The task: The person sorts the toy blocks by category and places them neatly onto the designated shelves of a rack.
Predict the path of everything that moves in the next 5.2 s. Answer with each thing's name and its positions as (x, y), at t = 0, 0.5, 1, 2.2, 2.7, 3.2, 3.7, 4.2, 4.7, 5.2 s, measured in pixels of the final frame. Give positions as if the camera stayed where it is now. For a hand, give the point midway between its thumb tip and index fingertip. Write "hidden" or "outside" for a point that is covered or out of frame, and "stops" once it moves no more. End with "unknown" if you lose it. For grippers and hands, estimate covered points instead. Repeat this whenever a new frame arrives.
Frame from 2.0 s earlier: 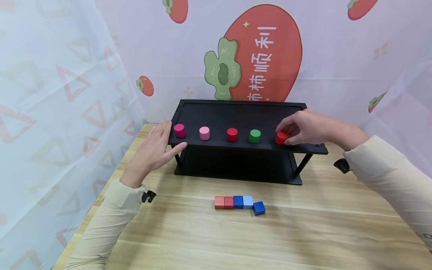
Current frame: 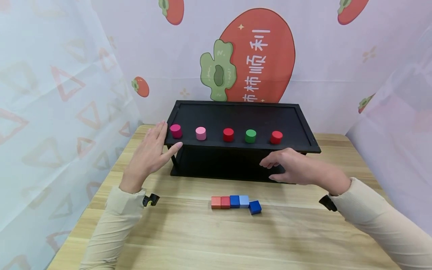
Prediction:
dark blue cube: (255, 208) (255, 208) (255, 207) (253, 197) (236, 182) (219, 172) (203, 167) (191, 163) (185, 164) (185, 164)
right hand: (267, 174) (258, 194) (256, 208) (256, 198) (239, 183) (221, 173) (204, 167) (192, 163) (187, 163) (187, 164)

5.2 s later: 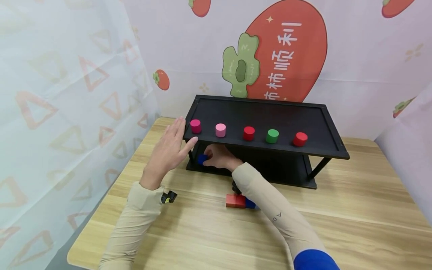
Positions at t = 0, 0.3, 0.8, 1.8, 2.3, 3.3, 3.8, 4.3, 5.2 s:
light blue cube: (260, 204) (260, 204) (260, 204) (260, 204) (262, 202) (241, 172) (227, 163) (220, 162) (220, 163)
right hand: (203, 159) (209, 159) (233, 174) (263, 204) (264, 204) (243, 174) (229, 163) (222, 163) (229, 163)

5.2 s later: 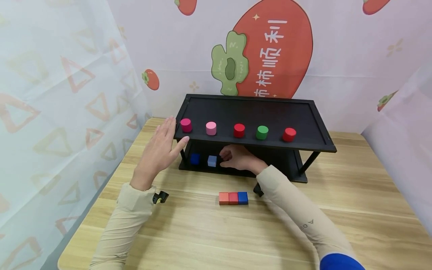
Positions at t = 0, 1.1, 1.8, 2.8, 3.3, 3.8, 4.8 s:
dark blue cube: (243, 198) (243, 198) (244, 198) (236, 170) (230, 164) stops
right hand: (221, 161) (246, 197) (246, 200) (238, 172) (232, 164) (231, 163) (235, 168)

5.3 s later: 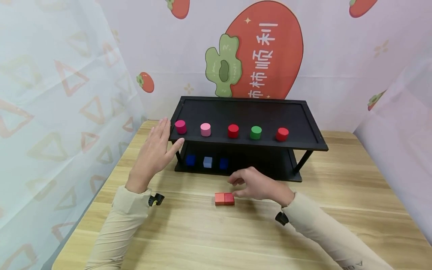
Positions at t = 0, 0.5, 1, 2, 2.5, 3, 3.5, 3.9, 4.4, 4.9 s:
red cube: (229, 199) (229, 199) (229, 198) (239, 176) (241, 166) stops
right hand: (231, 190) (230, 199) (230, 201) (241, 178) (243, 166) (242, 165) (243, 165) (236, 178) (225, 198) (221, 202)

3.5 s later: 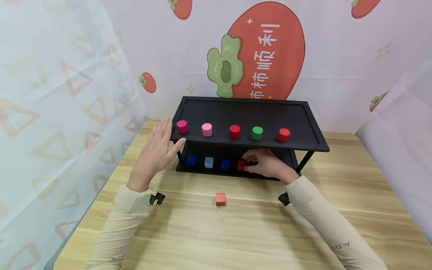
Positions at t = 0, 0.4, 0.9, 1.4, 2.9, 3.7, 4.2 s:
orange cube: (221, 199) (221, 199) (221, 199) (220, 200) (264, 171) (262, 167) (261, 167)
right hand: (244, 165) (237, 179) (226, 198) (221, 202) (268, 172) (265, 168) (265, 168)

